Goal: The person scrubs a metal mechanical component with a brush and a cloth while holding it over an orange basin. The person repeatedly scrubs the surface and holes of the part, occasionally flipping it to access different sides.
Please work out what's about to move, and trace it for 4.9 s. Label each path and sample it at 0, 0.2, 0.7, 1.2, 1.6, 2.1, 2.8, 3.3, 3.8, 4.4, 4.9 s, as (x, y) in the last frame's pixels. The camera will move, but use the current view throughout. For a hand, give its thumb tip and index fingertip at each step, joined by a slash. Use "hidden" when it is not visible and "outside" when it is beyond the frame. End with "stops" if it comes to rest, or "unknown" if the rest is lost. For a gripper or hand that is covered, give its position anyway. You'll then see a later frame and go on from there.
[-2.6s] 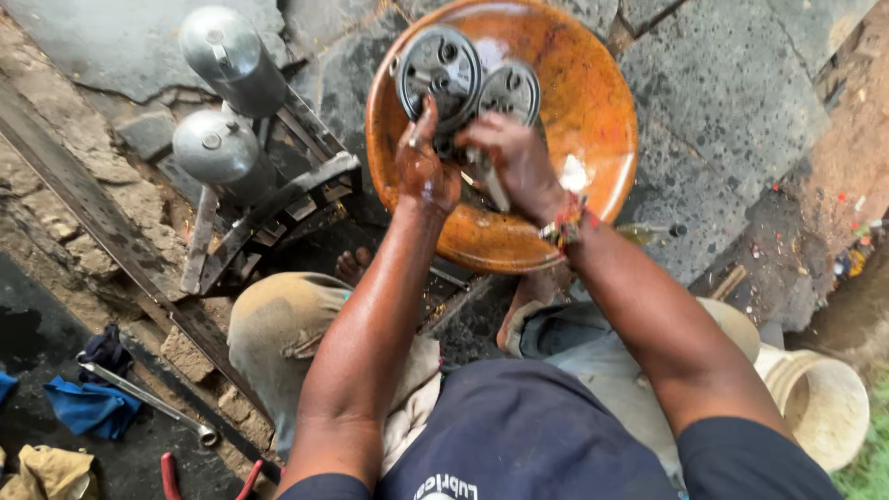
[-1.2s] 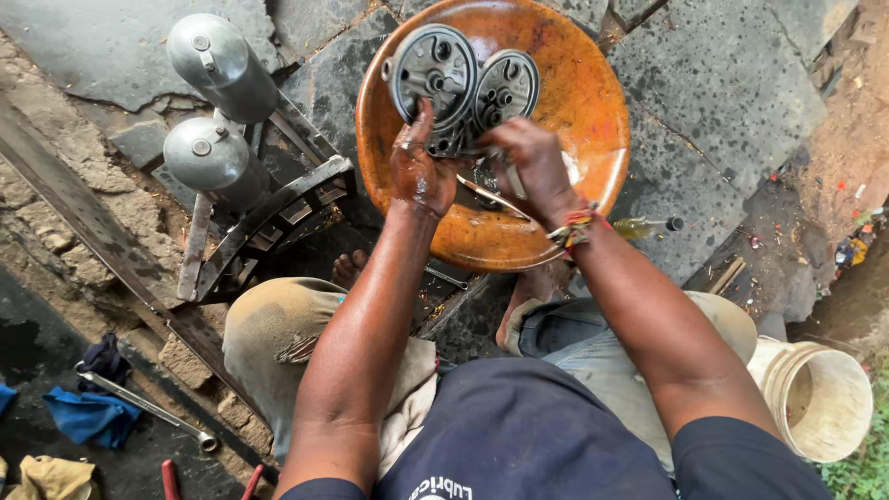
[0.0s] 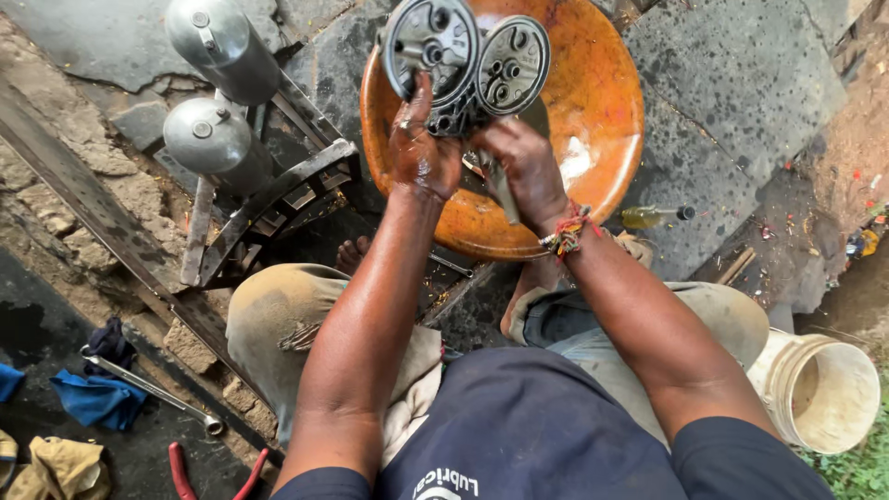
metal twin filter head: (467, 67) (452, 56) (460, 62) (454, 66) (462, 62) (458, 64) (458, 67) (450, 68) (446, 69) (438, 67) (447, 72)
dark-handled paintbrush: (489, 156) (545, 139) (501, 135) (504, 105) (469, 137) (542, 111) (481, 121) (533, 116) (529, 109) (492, 121) (507, 91)
left hand: (418, 85)/(439, 67) (403, 75)/(407, 53) (418, 83)/(422, 53) (421, 80)/(430, 61) (419, 79)/(428, 63) (420, 85)/(432, 69) (425, 87)/(433, 74) (417, 85)/(424, 76) (409, 90)/(416, 73) (403, 85)/(404, 67) (410, 89)/(417, 74)
right hand: (486, 154)/(478, 147) (521, 137)/(521, 135) (495, 135)/(491, 129) (467, 105)/(467, 99) (454, 127)/(446, 124) (506, 97)/(506, 94) (481, 128)/(474, 121) (495, 125)/(492, 113) (510, 107)/(510, 105) (480, 137)/(492, 135) (479, 93)/(469, 95)

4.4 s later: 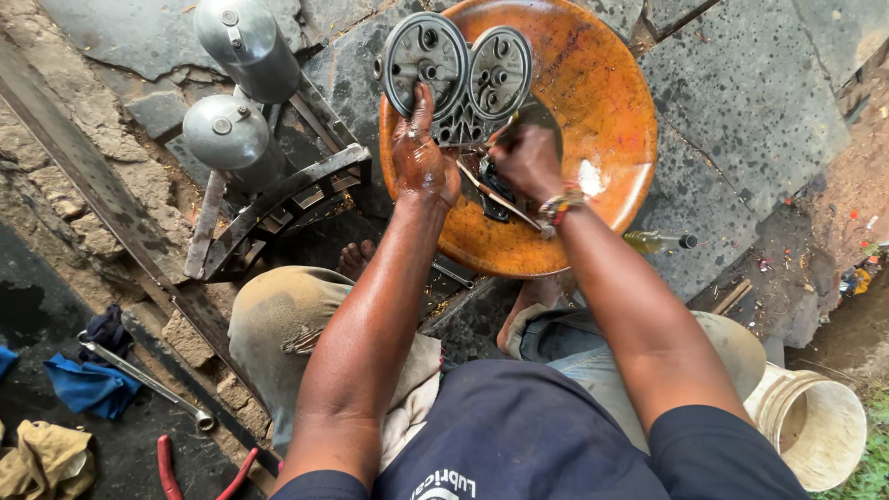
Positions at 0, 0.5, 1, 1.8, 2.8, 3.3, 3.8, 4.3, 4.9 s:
metal twin filter head: (458, 78) (466, 83) (477, 76) (462, 75) (453, 72) (470, 71) stops
dark-handled paintbrush: (506, 133) (526, 106) (508, 116) (572, 129) (562, 110) stops
worn toothbrush: (500, 199) (500, 199) (500, 199) (500, 199) (507, 136) (473, 146) (494, 137) stops
left hand: (423, 92)/(425, 76) (430, 97)/(436, 82) (432, 95)/(441, 80) (441, 94)/(434, 74) (406, 86)/(419, 74) (421, 77)/(433, 77) (418, 81)/(434, 84) (418, 76)/(427, 79) (416, 73)/(411, 69)
right hand: (491, 148)/(504, 147) (497, 105)/(487, 107) (499, 109)/(490, 106) (542, 144)/(555, 147) (538, 172)/(517, 138) (504, 165)/(490, 140) (508, 172)/(495, 134) (514, 169)/(494, 136) (524, 174)/(491, 142)

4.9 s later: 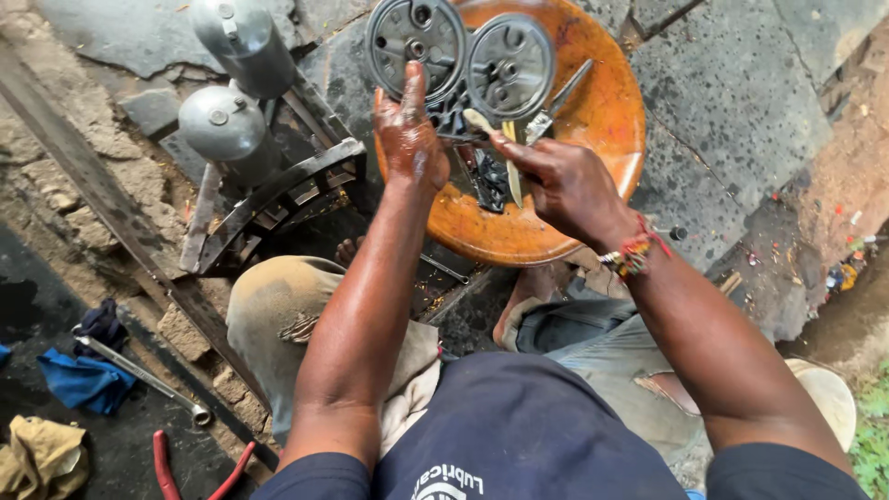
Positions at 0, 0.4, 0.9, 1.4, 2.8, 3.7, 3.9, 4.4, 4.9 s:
metal twin filter head: (461, 69) (471, 67) (466, 62) (465, 68) (574, 127) (553, 138) (554, 137) (540, 139) (514, 148)
worn toothbrush: (493, 135) (497, 120) (479, 139) (486, 124) (539, 222) stops
left hand: (414, 69)/(409, 66) (429, 80)/(440, 96) (438, 83)/(442, 63) (453, 96)/(443, 72) (501, 122)/(501, 96) (515, 164)/(507, 112) (509, 164)/(503, 112) (505, 164)/(495, 116) (499, 145)/(500, 126)
right hand: (522, 168)/(489, 135) (522, 168)/(494, 128) (490, 167)/(477, 129) (498, 153)/(487, 126) (628, 85)/(584, 73) (623, 87)/(569, 76) (634, 89)/(574, 72) (625, 92)/(556, 83) (570, 97)/(519, 100)

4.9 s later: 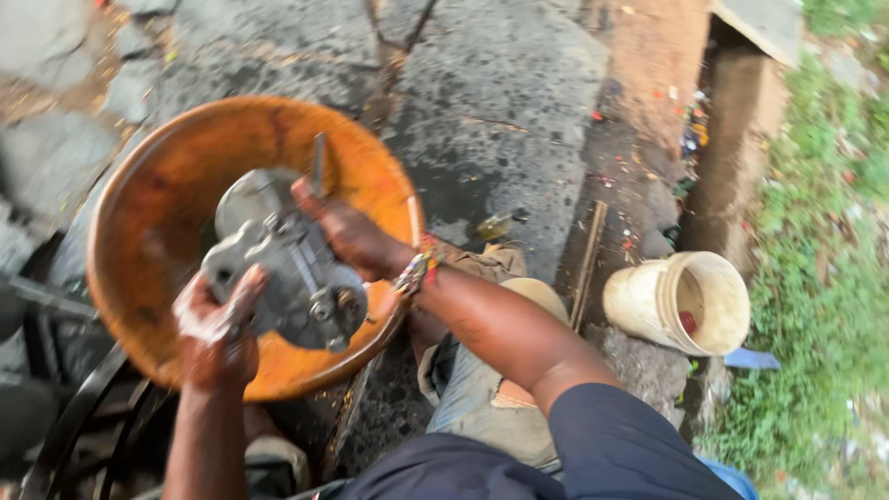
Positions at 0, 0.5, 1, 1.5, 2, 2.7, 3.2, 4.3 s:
metal twin filter head: (285, 261) (210, 246) (231, 266) (228, 246) (261, 246) (272, 252) (273, 253) (274, 260)
left hand: (257, 277)/(252, 254) (178, 271)/(167, 233) (171, 288)/(190, 250) (212, 280)/(205, 241) (145, 306)/(200, 267) (191, 300)/(215, 286) (193, 301)/(215, 291) (165, 299)/(215, 267)
right hand: (307, 185)/(271, 206) (287, 234)/(271, 226) (296, 228)/(280, 197) (291, 228)/(285, 197) (329, 197)/(311, 175) (325, 214)/(307, 186) (324, 211)/(305, 187) (324, 214)/(309, 205)

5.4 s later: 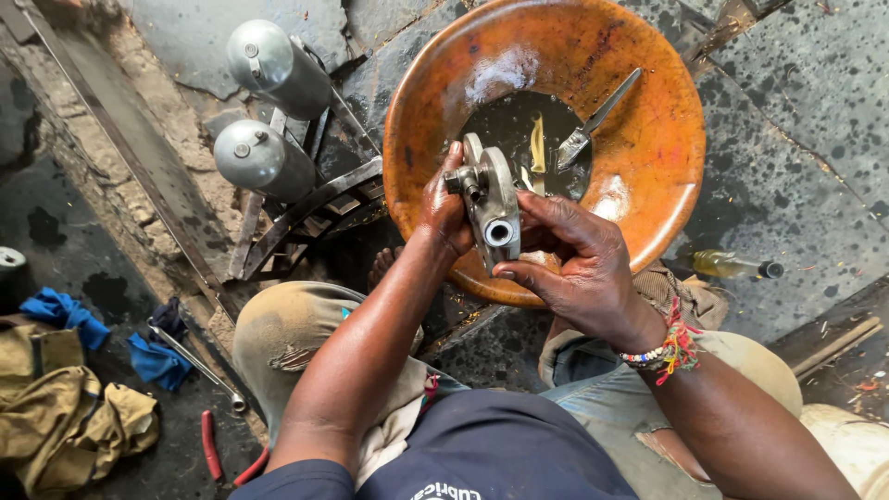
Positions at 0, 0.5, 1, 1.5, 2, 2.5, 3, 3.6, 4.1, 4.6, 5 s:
metal twin filter head: (490, 201) (489, 198) (479, 213) (531, 175) (528, 173) (540, 174) (537, 180) (538, 178) (522, 180) (449, 126) (448, 134)
worn toothbrush: (528, 182) (528, 182) (528, 182) (528, 182) (528, 182) (528, 182) (528, 182) (528, 182) (528, 182) (528, 182) (553, 170)
left hand: (452, 143)/(487, 148) (455, 141)/(497, 157) (439, 134)/(482, 143) (470, 127)/(521, 131) (465, 130)/(518, 126) (487, 143)/(517, 148) (491, 150)/(509, 151) (499, 172)/(507, 147) (476, 145)/(507, 151) (381, 118)/(391, 99) (385, 114)/(403, 103)
right hand: (505, 277)/(517, 196) (499, 275)/(511, 193) (528, 218)/(498, 191) (565, 159)/(582, 125) (568, 154)/(582, 119) (575, 155)/(587, 118) (556, 153)/(571, 129) (564, 151)/(574, 127) (579, 152)/(570, 125) (550, 193)/(563, 182) (565, 204)/(564, 186)

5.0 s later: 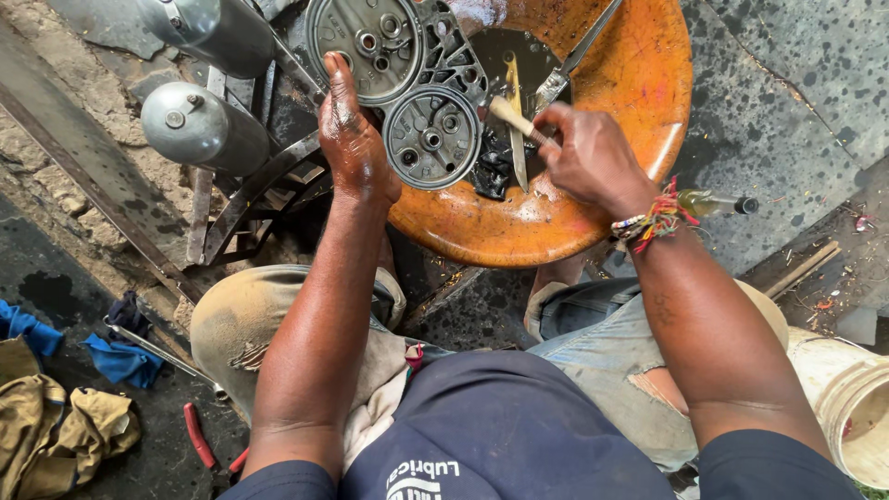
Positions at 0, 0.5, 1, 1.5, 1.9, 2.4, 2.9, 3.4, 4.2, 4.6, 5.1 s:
metal twin filter head: (406, 86) (404, 88) (415, 93) (448, 111) (445, 114) (465, 122) (464, 124) (467, 125) (469, 122) (465, 121) (476, 120)
dark-handled paintbrush: (571, 64) (571, 64) (561, 61) (560, 51) (614, 35) (580, 55) (575, 69) (622, 55) (710, 41) (693, 72) (820, 23)
worn toothbrush: (525, 126) (520, 153) (548, 189) stops
left hand: (328, 67)/(350, 52) (327, 69)/(361, 51) (335, 77)/(369, 61) (385, 83)/(418, 84) (386, 78)/(417, 99) (425, 95)/(451, 118) (425, 96)/(449, 118) (433, 96)/(451, 119) (439, 98)/(459, 110) (425, 97)/(442, 117) (422, 92)/(449, 102)
right hand: (541, 156)/(539, 135) (512, 151)/(529, 147) (539, 106)/(581, 68) (529, 102)/(549, 82) (550, 54)/(555, 37) (493, 97)/(489, 94) (499, 97)/(492, 90) (494, 99)/(495, 95) (493, 94)/(497, 90) (487, 104)/(488, 108) (530, 85)/(532, 73)

